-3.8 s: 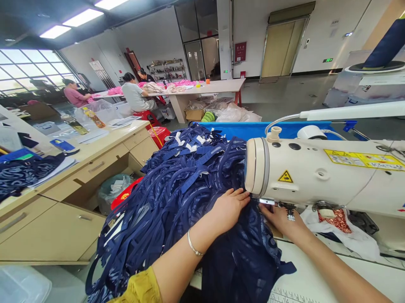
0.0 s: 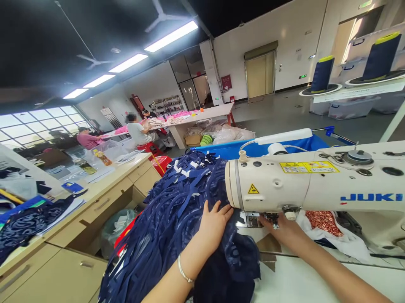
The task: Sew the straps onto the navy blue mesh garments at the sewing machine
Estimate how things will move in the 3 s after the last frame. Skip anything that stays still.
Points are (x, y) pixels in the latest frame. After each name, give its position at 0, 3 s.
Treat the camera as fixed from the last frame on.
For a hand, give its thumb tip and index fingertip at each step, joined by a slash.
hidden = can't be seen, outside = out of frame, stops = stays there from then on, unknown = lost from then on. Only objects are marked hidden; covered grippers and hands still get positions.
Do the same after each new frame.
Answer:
navy blue mesh garment: (229, 257) (216, 234)
pile of navy garments with straps: (172, 215) (166, 209)
left hand: (225, 218)/(236, 211) (225, 261)/(231, 230)
right hand: (259, 217)/(255, 217) (241, 234)/(230, 228)

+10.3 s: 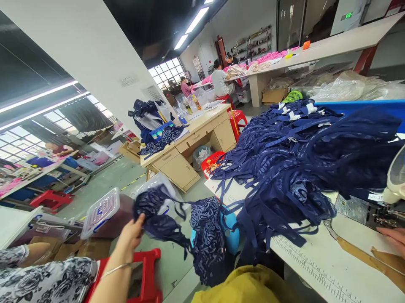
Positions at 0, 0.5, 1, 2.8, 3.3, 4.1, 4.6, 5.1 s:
navy blue mesh garment: hidden (316, 253) (338, 232) (362, 250) (357, 250) (350, 250) (349, 250) (352, 252)

